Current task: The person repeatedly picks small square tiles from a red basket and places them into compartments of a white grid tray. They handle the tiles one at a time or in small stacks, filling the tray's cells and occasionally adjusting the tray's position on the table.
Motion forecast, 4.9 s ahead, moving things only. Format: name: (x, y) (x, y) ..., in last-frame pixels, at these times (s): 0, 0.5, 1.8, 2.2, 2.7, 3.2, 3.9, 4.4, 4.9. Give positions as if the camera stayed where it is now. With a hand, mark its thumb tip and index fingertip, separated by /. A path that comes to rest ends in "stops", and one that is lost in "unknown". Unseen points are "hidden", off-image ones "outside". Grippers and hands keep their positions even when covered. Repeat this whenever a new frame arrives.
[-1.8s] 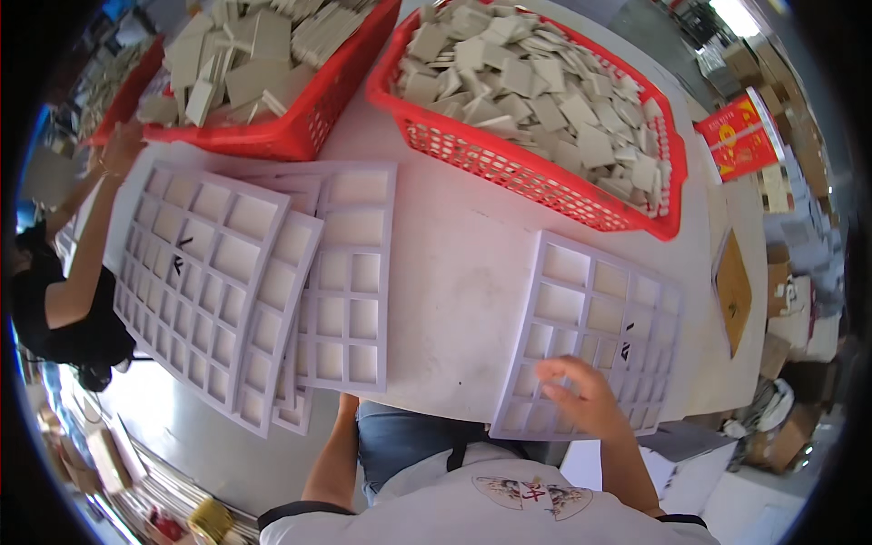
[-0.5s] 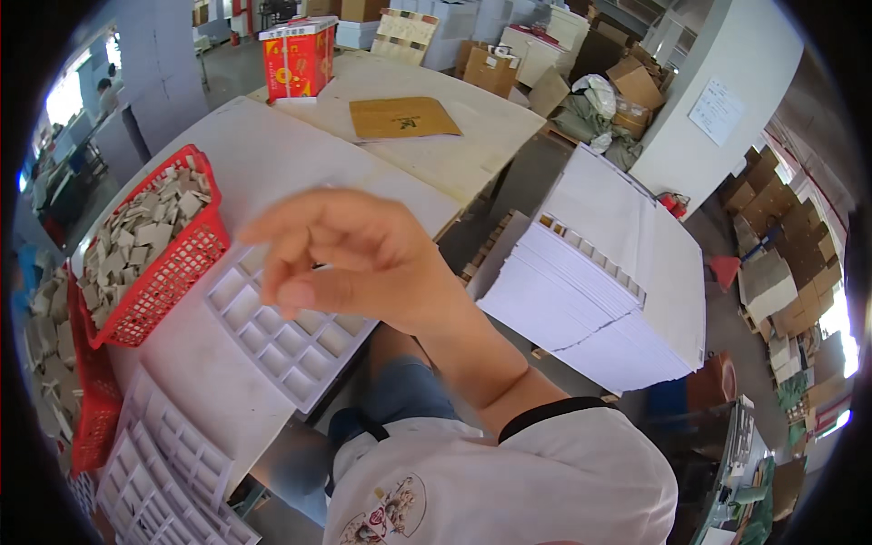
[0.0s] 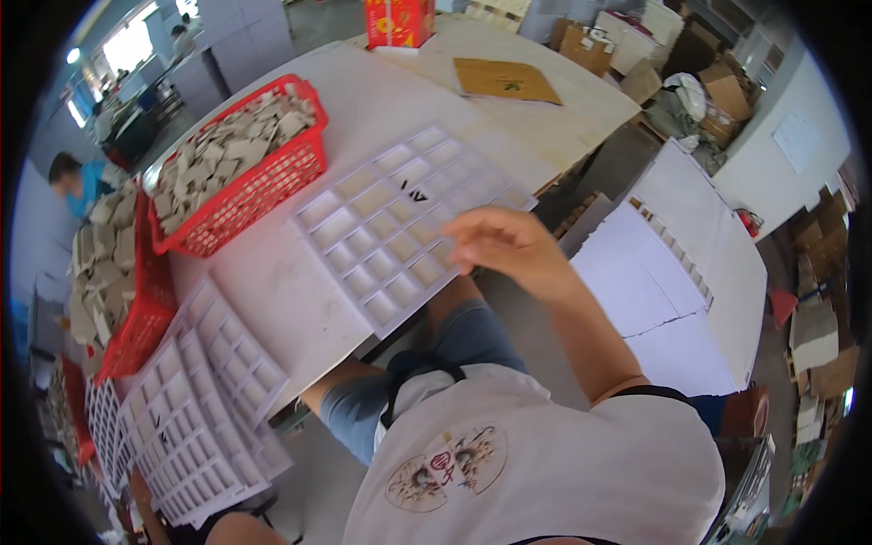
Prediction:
white grid tray with black logo: (406, 221) (406, 221) (398, 227) (384, 231) (380, 235) (380, 235) (380, 235) hidden hidden
white grid tray with black logo: (170, 439) (170, 439) (170, 439) (170, 439) (170, 439) (170, 439) (219, 443) (370, 257) (375, 252)
right hand: (466, 251)/(446, 233) (519, 295)/(514, 297) (456, 326)/(460, 325) (455, 318)/(460, 319) (489, 325)/(495, 327) (579, 191)/(586, 189) (263, 380)/(266, 368) (456, 188)/(440, 182) (286, 120)/(277, 108)

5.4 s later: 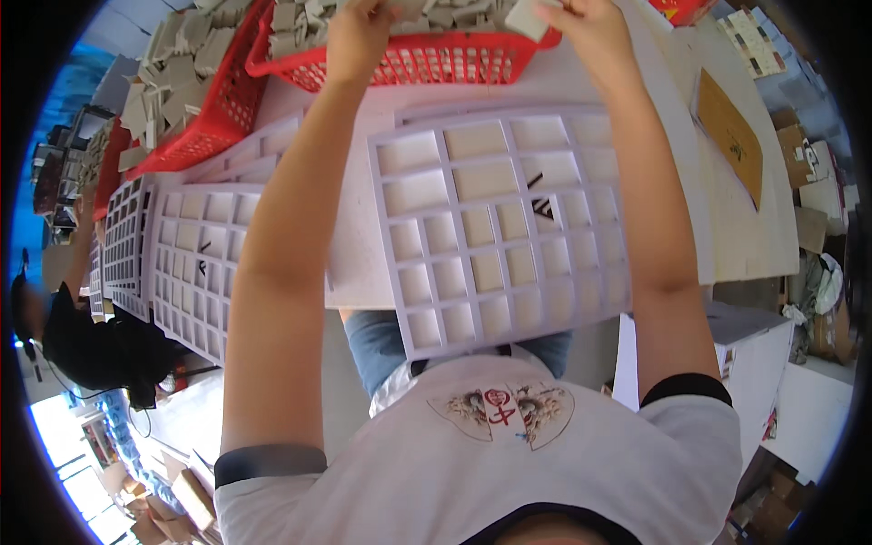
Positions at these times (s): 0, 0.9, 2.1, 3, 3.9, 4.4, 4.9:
small beige square tile: (529, 18) (472, 314) stops
small beige square tile: hidden hidden (555, 273) hidden (532, 311) stops
small beige square tile: hidden hidden (466, 277) (543, 292) (574, 301) (566, 313) (566, 313)
small beige square tile: hidden hidden hidden hidden hidden outside (622, 230)
left hand: (397, 7)/outside (367, 24)/outside (465, 290)/(471, 271) (509, 298)/(519, 272) (515, 9)/(523, 12) outside (603, 236)/(606, 203)
right hand: (541, 22)/outside (478, 324)/(472, 298) (559, 283)/(554, 259) (545, 310)/(553, 278) (584, 297)/(585, 286) (594, 274)/(604, 249) (661, 262)/(659, 247)

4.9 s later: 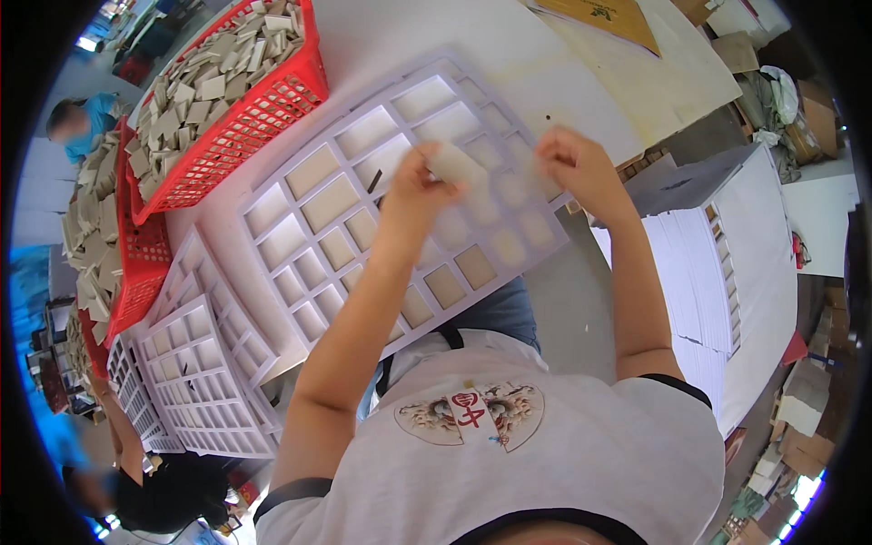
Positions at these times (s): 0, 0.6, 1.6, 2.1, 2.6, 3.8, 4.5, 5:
white grid tray with black logo: (193, 381) (193, 381) (196, 383) (268, 320) (382, 234) stops
small beige square tile: (456, 168) (493, 220) (532, 235) (522, 259) hidden hidden hidden hidden
small beige square tile: hidden hidden hidden hidden (263, 297) (400, 317) stops
left hand: (458, 182)/(446, 148) (493, 229)/(487, 206) (229, 442)/(236, 439) (348, 391)/(362, 379) (265, 305)/(258, 278) (247, 169)/(229, 143) (238, 100)/(235, 98) (247, 69)/(239, 59)
right hand: (544, 167)/(532, 153) (532, 231)/(525, 216) (526, 275)/(522, 252) (356, 269)/(342, 244) (481, 97)/(487, 73) (410, 305)/(405, 299) (296, 27)/(295, 13) (292, 38)/(291, 32)

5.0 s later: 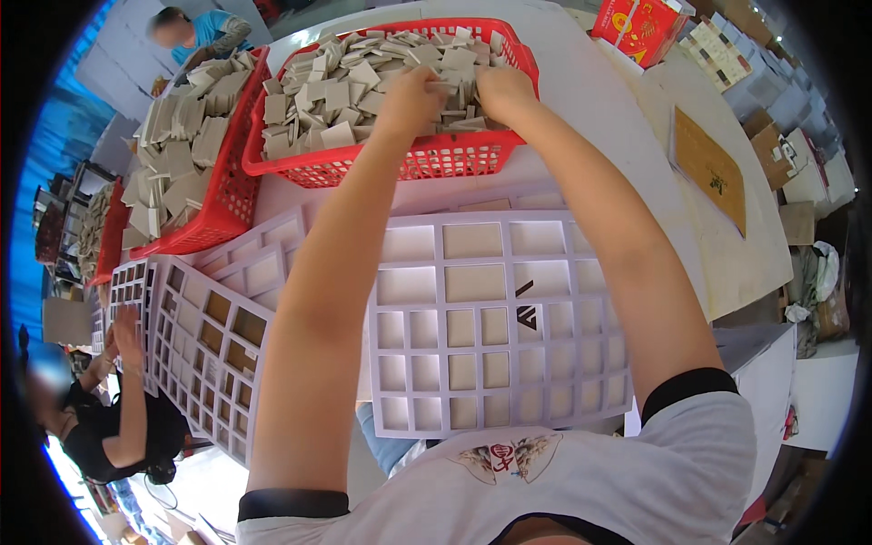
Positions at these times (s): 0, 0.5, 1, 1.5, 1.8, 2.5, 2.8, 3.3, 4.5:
small stack of beige tiles: hidden (478, 80) (447, 90) (467, 291) (487, 355) (492, 388) (440, 384) (460, 393) (478, 369)
small beige square tile: hidden hidden hidden hidden hidden (512, 356) (529, 380) (524, 384) (530, 387)
left hand: (441, 97)/(435, 80) (478, 92)/(471, 70) (441, 37)/(430, 49) (466, 279)/(449, 246) (509, 359)/(483, 313) (519, 401)/(502, 358) (458, 395)/(432, 353) (477, 406)/(452, 362) (476, 358)/(470, 338)
right hand: (488, 92)/(487, 84) (491, 91)/(489, 78) (473, 71)/(458, 49) (509, 250)/(507, 221) (519, 321)/(516, 309) (528, 382)/(507, 374) (551, 385)/(547, 377) (539, 418)/(531, 399) (577, 385)/(579, 375)

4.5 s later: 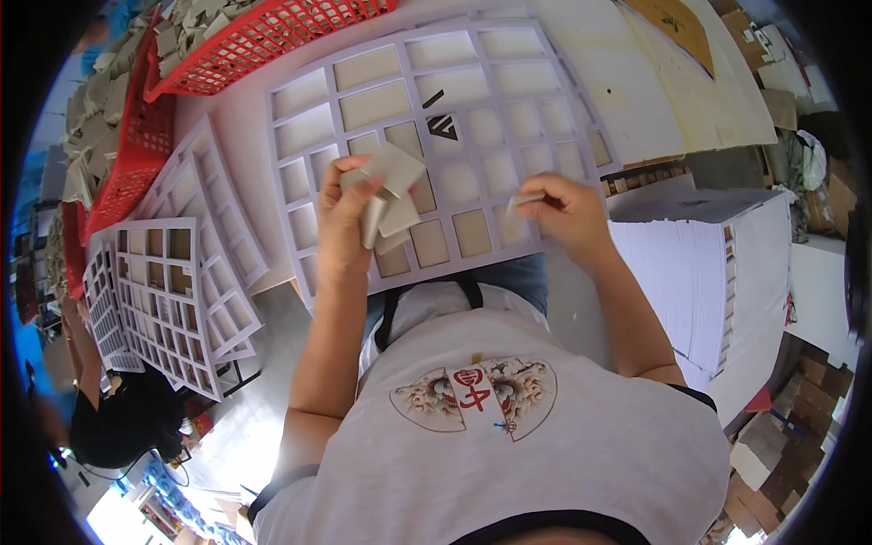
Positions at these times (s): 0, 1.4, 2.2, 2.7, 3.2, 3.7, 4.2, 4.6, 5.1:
white grid tray with brown cells: (157, 300) (157, 300) (157, 300) (157, 300) (157, 300) (168, 302) (292, 221) (449, 160) (437, 172)
small stack of beige tiles: (387, 195) (459, 220) (492, 223) (439, 279) (216, 333) (228, 403) (245, 397) (370, 292) (369, 313)
small beige square tile: (523, 204) (513, 227) hidden hidden hidden hidden hidden hidden hidden
small beige square tile: hidden (546, 192) (528, 226) (528, 226) (528, 226) hidden hidden hidden hidden
small beige square tile: hidden hidden (521, 203) (584, 217) (549, 227) hidden hidden hidden hidden
left hand: (379, 180)/(371, 162) (467, 212)/(455, 187) (503, 212)/(495, 179) (452, 278)/(453, 236) (202, 323)/(188, 309) (207, 399)/(207, 383) (237, 405)/(225, 345) (367, 282)/(351, 243) (374, 305)/(357, 273)
right hand: (525, 205)/(525, 192) (562, 198)/(559, 176) (564, 212)/(560, 189) (594, 201)/(585, 190) (550, 264)/(554, 239) (218, 309)/(224, 285) (431, 153)/(411, 113) (590, 141)/(593, 113) (375, 247)/(362, 229)

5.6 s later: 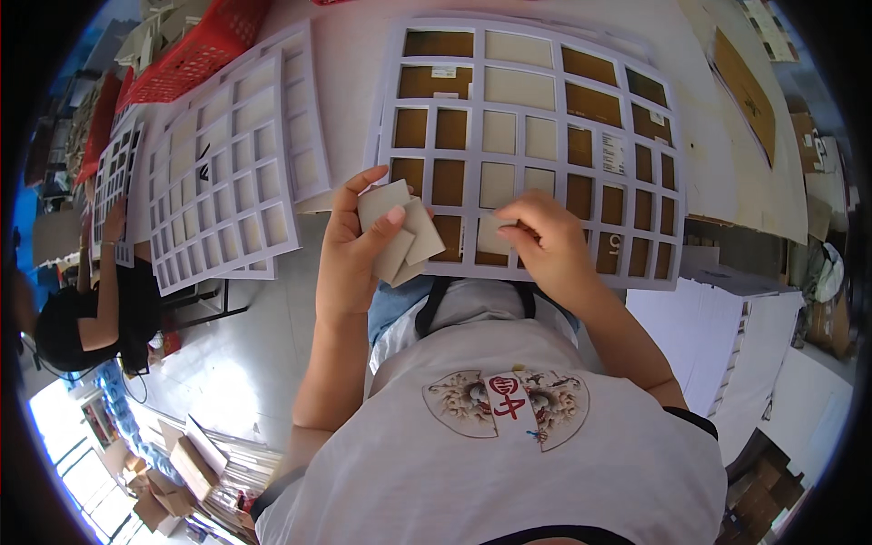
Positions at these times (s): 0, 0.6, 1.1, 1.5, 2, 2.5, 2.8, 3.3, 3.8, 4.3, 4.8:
small stack of beige tiles: (399, 232) (464, 201) (456, 205) (468, 188) (468, 181) (532, 227) (509, 201) (503, 199) (496, 182) (561, 240) (528, 212)
small beige square tile: hidden hidden (553, 226) (546, 236) (546, 244) (561, 242) (571, 241) (571, 241) (571, 241) hidden hidden
small beige square tile: hidden hidden hidden hidden hidden (580, 194) (575, 231) (563, 257) (563, 231) (565, 224) (567, 216)
small beige square tile: hidden hidden hidden hidden hidden hidden hidden hidden hidden (583, 225) (603, 213)
left hand: (397, 206)/(386, 173) (474, 185)/(456, 146) (481, 202)/(468, 162) (490, 177)/(475, 145) (487, 168)/(471, 137) (550, 244)/(557, 180) (531, 203)/(527, 156) (524, 192)/(518, 147) (517, 175)/(506, 130) (577, 251)/(572, 147) (550, 194)/(548, 155)
right hand: (504, 229)/(503, 216) (514, 249)/(509, 222) (559, 230)/(554, 203) (551, 242)/(550, 221) (543, 264)/(536, 238) (600, 208)/(602, 190) (589, 247)/(585, 213) (587, 254)/(583, 237) (579, 273)/(579, 234) (591, 219)/(596, 197) (615, 205)/(613, 195)

